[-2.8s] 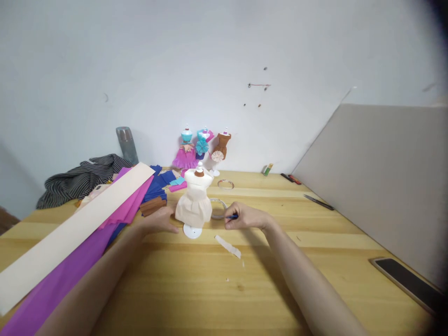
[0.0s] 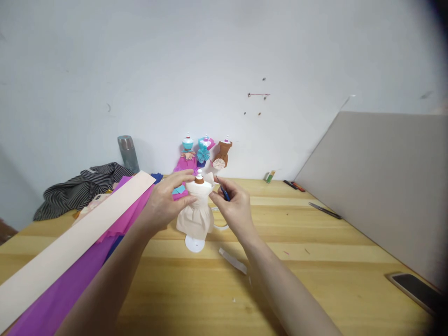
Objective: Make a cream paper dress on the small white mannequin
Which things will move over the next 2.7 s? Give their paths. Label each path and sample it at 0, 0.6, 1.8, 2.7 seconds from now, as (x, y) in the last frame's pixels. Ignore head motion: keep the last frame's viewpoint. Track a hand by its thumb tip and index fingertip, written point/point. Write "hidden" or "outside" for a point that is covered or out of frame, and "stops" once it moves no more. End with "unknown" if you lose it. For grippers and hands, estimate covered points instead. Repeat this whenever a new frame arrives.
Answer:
dark blue thread snips: (223, 190) (231, 197) (222, 208) (223, 188)
left hand: (193, 195)/(195, 180) (197, 197)/(196, 172) (209, 200)/(194, 165) (186, 197)/(193, 174)
right hand: (211, 192)/(211, 179) (219, 194)/(220, 187) (220, 197)/(213, 198) (214, 192)/(210, 191)

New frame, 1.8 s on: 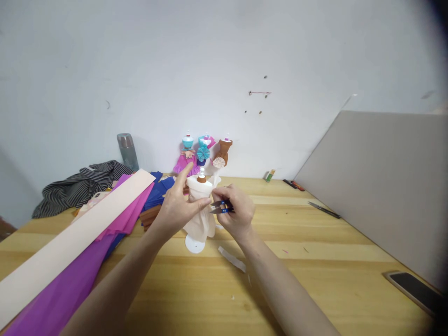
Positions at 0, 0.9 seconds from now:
dark blue thread snips: (222, 206) (223, 186)
left hand: (209, 198)/(194, 163) (186, 195)/(193, 173)

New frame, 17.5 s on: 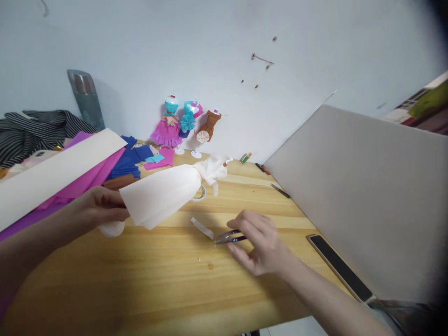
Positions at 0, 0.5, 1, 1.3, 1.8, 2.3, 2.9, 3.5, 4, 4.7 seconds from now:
small mannequin in cream paper dress: hidden (175, 180) (177, 181) (178, 181) (179, 182) (182, 183) (185, 187) (183, 190) (178, 192) (177, 194)
dark blue thread snips: (230, 237) (235, 194) (220, 183) (215, 182) (212, 184) (211, 183) (211, 182) (211, 185) (210, 191) (210, 191)
right hand: (230, 241)/(229, 234) (233, 198)/(233, 202) (218, 185)/(225, 197) (214, 184)/(222, 196) (212, 185)/(217, 196) (210, 184)/(217, 194) (212, 183)/(215, 188) (213, 187)/(214, 195) (212, 192)/(221, 204) (211, 195)/(219, 205)

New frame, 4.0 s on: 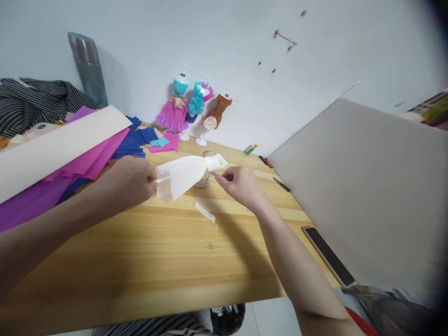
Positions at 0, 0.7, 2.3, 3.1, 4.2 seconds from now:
small mannequin in cream paper dress: (186, 174) (185, 176) (182, 201) (178, 196) hidden
dark blue thread snips: (218, 175) (217, 176) (228, 207) (237, 198) (234, 201)
left hand: (153, 181)/(145, 193) (150, 183)/(143, 195) (141, 218)/(138, 226) (136, 214)/(131, 222) unknown
right hand: (220, 177)/(227, 189) (218, 179)/(226, 189) (221, 199)/(218, 201) (238, 199)/(244, 207) (234, 201)/(244, 210)

